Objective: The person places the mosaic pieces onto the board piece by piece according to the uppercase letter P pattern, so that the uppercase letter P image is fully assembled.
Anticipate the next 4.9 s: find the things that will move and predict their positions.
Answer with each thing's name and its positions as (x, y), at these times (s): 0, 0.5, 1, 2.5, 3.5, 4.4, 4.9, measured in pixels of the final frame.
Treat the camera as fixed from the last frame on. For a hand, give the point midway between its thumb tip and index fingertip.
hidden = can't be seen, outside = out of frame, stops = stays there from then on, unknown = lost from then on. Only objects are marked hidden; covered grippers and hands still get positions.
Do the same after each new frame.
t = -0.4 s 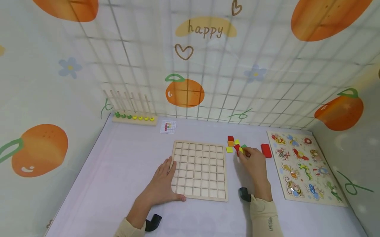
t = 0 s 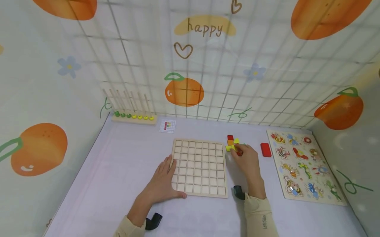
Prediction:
yellow square mosaic tile: (232, 147) (215, 146) (208, 148) (206, 150) stops
right hand: (231, 147) (213, 147) (205, 149) (203, 151) (203, 151) (219, 144) (231, 141)

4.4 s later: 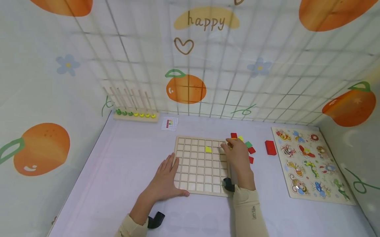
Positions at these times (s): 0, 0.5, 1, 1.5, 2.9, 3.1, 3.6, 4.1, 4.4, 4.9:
orange square mosaic tile: (234, 140) (234, 140) (234, 140) (234, 139) (218, 139) (214, 140) (203, 147) stops
right hand: (222, 142) (234, 139) (232, 141) (234, 141) (218, 140) (213, 142) (202, 148) stops

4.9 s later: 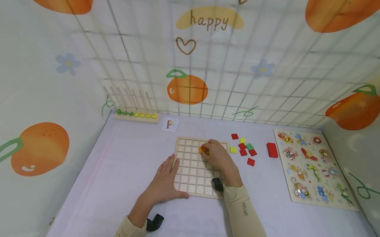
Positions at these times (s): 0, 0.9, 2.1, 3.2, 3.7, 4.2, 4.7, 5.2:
red square mosaic tile: (251, 162) (251, 162) (251, 162) (251, 162) (251, 161) (251, 161) (251, 160) (243, 156)
right hand: (200, 151) (200, 151) (204, 149) (243, 159) (250, 164) (250, 164) (251, 162) (242, 157)

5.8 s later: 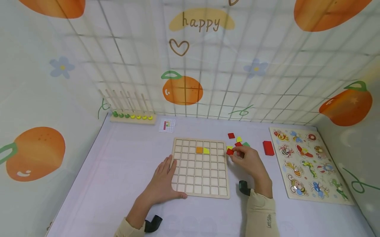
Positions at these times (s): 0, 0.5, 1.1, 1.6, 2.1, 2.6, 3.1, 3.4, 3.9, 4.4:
red square mosaic tile: (230, 152) (219, 150) (203, 149) (197, 149) (194, 150) stops
right hand: (231, 154) (219, 153) (203, 153) (197, 152) (194, 151) (192, 150) stops

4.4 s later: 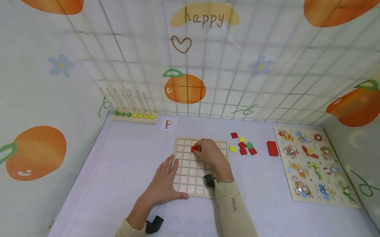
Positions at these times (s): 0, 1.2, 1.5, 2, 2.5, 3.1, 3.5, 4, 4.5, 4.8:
right hand: (193, 150) (208, 145) (221, 145) (239, 147) (250, 152) (251, 153) (251, 152) (250, 152) (248, 151) (247, 150)

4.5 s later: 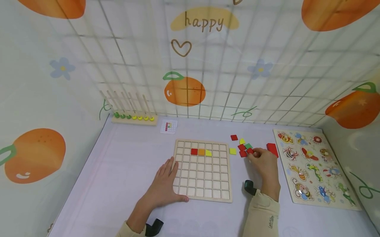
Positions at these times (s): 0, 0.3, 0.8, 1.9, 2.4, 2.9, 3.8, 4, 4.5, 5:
red square mosaic tile: (249, 151) (248, 150) (236, 148) (204, 151) (196, 155) (193, 157) stops
right hand: (248, 153) (246, 152) (236, 150) (204, 153) (197, 158) (196, 161) (196, 162) (195, 162) stops

